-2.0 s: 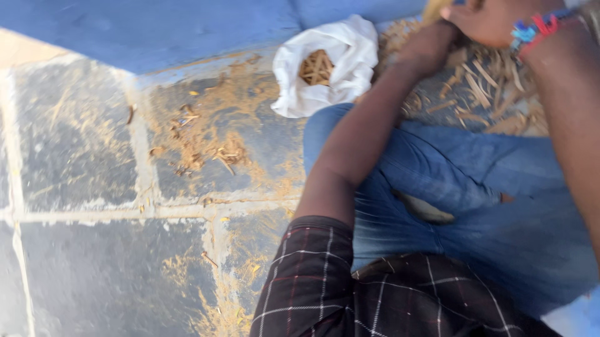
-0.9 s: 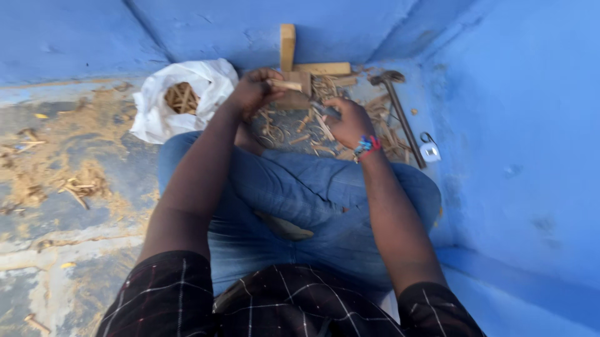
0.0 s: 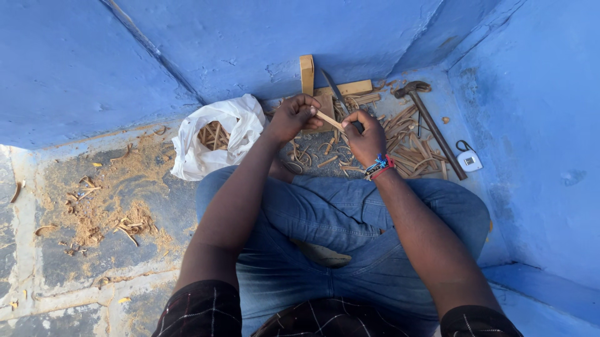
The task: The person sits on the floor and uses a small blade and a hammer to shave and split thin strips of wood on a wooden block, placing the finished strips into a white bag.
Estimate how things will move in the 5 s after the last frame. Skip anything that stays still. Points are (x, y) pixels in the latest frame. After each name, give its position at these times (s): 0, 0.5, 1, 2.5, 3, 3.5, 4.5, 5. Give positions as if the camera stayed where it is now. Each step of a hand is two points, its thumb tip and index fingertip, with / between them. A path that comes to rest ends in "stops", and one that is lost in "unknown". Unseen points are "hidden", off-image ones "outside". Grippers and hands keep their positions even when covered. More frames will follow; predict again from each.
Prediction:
wide flat-bladed chisel: (340, 99) (344, 92) (341, 92) (472, 86) (350, 112) (342, 118) (367, 106) (343, 100)
thin wooden strip: (329, 120) (327, 119) (316, 106) hidden (317, 100) (319, 95) (317, 91) (317, 89)
left hand: (313, 107)/(318, 106) (311, 110)/(314, 107) (316, 115)/(308, 112) (310, 107)/(314, 101) (312, 115)/(315, 110) (317, 112)/(320, 107) (321, 109)/(319, 75) (354, 132)/(360, 122)
right hand: (344, 122)/(345, 124) (344, 120)/(347, 121) (340, 121)/(340, 120) (427, 121)/(458, 103) (343, 131)/(346, 126) (337, 134)/(341, 126) (358, 124)/(355, 120) (351, 140)/(344, 136)

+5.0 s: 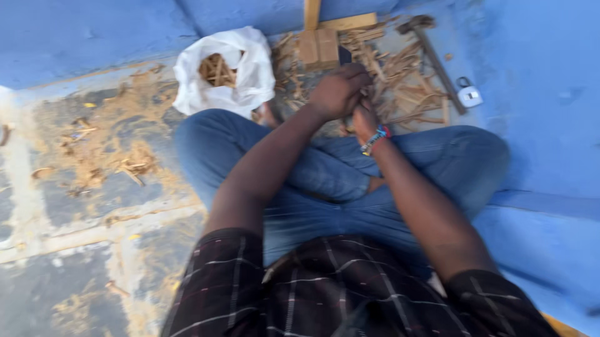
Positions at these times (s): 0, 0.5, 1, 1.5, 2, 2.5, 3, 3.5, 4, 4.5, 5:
wide flat-bladed chisel: (346, 60) (332, 76) (321, 72) (312, 59) (326, 98) (360, 62) (342, 81) (336, 94) (328, 100) (330, 89) (323, 76)
thin wooden strip: (317, 47) (317, 47) (317, 47) (317, 47) (315, 50) (314, 54) (310, 58) (314, 55) (314, 50) (316, 20) (316, 20)
left hand: (360, 97)/(367, 86) (370, 98)/(368, 96) (359, 86)/(354, 93) (350, 65)/(346, 75) (325, 46)/(328, 45) (312, 80)/(318, 68) (312, 80)/(313, 77) (312, 79)/(315, 72) (311, 80)/(317, 69) (319, 84)/(321, 64) (325, 84)/(324, 67)
right hand: (355, 104)/(347, 100) (340, 117)/(339, 112) (335, 119)/(334, 116) (323, 111)/(324, 106) (320, 109)/(324, 91) (360, 86)/(366, 65) (343, 105)/(347, 89) (337, 117)/(343, 101) (332, 123)/(334, 106) (330, 115)/(332, 101) (327, 99)/(326, 88)

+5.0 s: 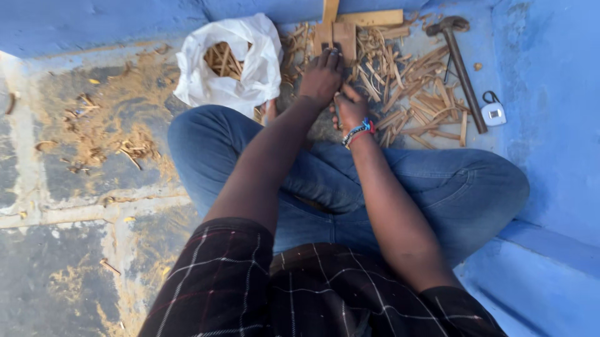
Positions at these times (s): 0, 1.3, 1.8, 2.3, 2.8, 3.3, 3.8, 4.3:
wide flat-bladed chisel: (335, 67) (331, 48) (333, 69) (341, 65) (390, 68) (349, 80) (345, 85) (344, 85)
thin wooden strip: (331, 36) (331, 36) (326, 41) (322, 45) (318, 48) (327, 46) (327, 47) (326, 42)
left hand: (335, 75)/(337, 57) (333, 67)/(339, 43) (331, 60)/(332, 49) (316, 62)/(326, 32) (324, 68)/(329, 61) (324, 67)/(324, 62) (324, 70)/(329, 59) (319, 65)/(325, 60)
right hand: (334, 95)/(335, 82) (334, 86)/(335, 75) (337, 73)/(341, 62) (336, 86)/(345, 71) (382, 88)/(394, 73) (342, 105)/(353, 89) (339, 109)/(349, 94) (338, 110)/(348, 94)

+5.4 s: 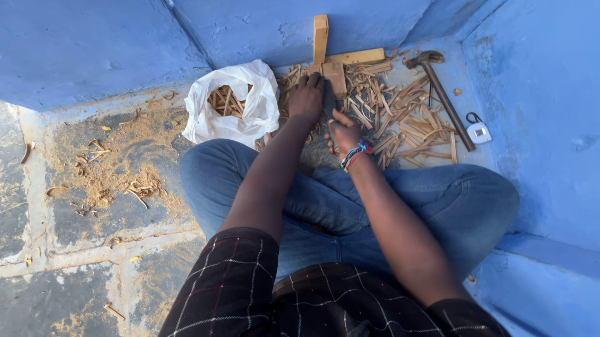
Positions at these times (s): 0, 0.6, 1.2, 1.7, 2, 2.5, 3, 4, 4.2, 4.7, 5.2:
wide flat-bladed chisel: (329, 101) (325, 90) (322, 83) (354, 99) (345, 98) (339, 103) (329, 96) (326, 89) (337, 112) (360, 106) (346, 111)
left hand: (318, 93)/(322, 79) (325, 97)/(326, 83) (322, 89)/(320, 81) (323, 95)/(329, 85) (319, 93)/(323, 89) (316, 95)/(320, 74) (358, 114)/(353, 117) (356, 80)/(349, 91) (338, 64)/(337, 66) (318, 101)/(323, 86) (319, 98)/(322, 95)
right hand: (329, 122)/(332, 111) (326, 112)/(325, 99) (324, 105)/(326, 94) (347, 115)/(356, 103) (342, 119)/(349, 107) (337, 123)/(344, 111) (326, 141)/(330, 132) (329, 122)/(330, 114) (333, 119)/(339, 104) (347, 125)/(360, 114) (337, 133)/(348, 120)

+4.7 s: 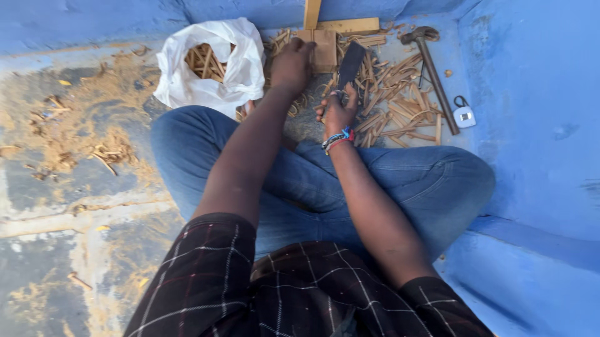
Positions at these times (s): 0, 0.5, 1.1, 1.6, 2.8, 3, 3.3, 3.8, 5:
wide flat-bladed chisel: (346, 73) (332, 77) (327, 74) (328, 73) (318, 84) (319, 81) (320, 73) (319, 68) (324, 38)
left hand: (303, 63)/(310, 47) (304, 61)/(307, 57) (308, 60)/(313, 55) (306, 55)/(309, 54) (318, 78)/(319, 56) (318, 77)/(319, 56) (320, 74)/(321, 50) (317, 73)/(319, 56) (294, 52)/(293, 17)
right hand: (332, 92)/(345, 82) (321, 100)/(333, 87) (318, 100)/(329, 86) (319, 99)/(330, 84) (315, 107)/(321, 93) (316, 105)/(321, 93) (317, 101)/(322, 89) (319, 94)/(323, 85) (314, 69)/(325, 57)

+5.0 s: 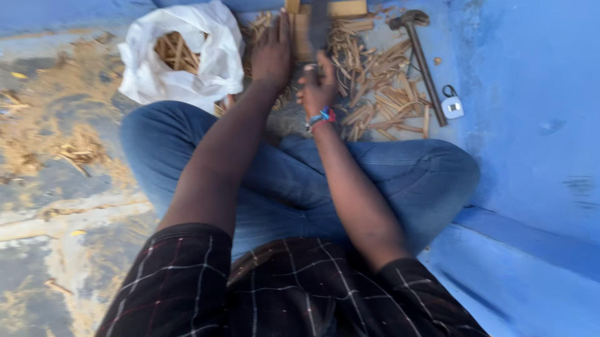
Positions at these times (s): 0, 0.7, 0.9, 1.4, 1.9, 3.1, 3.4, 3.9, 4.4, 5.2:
wide flat-bladed chisel: (318, 37) (324, 56) (322, 57) (323, 66) (315, 83) (306, 61) (313, 57) (313, 61) (316, 57) (311, 57)
left hand: (288, 52)/(285, 16) (296, 55)/(301, 50) (298, 54)/(303, 48) (295, 61)/(297, 29) (313, 81)/(314, 56) (286, 55)/(285, 21) (267, 43)/(268, 26) (279, 35)/(277, 33) (279, 42)/(277, 45) (284, 51)/(290, 45)
right hand: (309, 70)/(320, 57) (318, 83)/(326, 70) (316, 85)/(325, 71) (318, 92)/(326, 80) (316, 108)/(319, 96) (308, 85)/(313, 72) stops

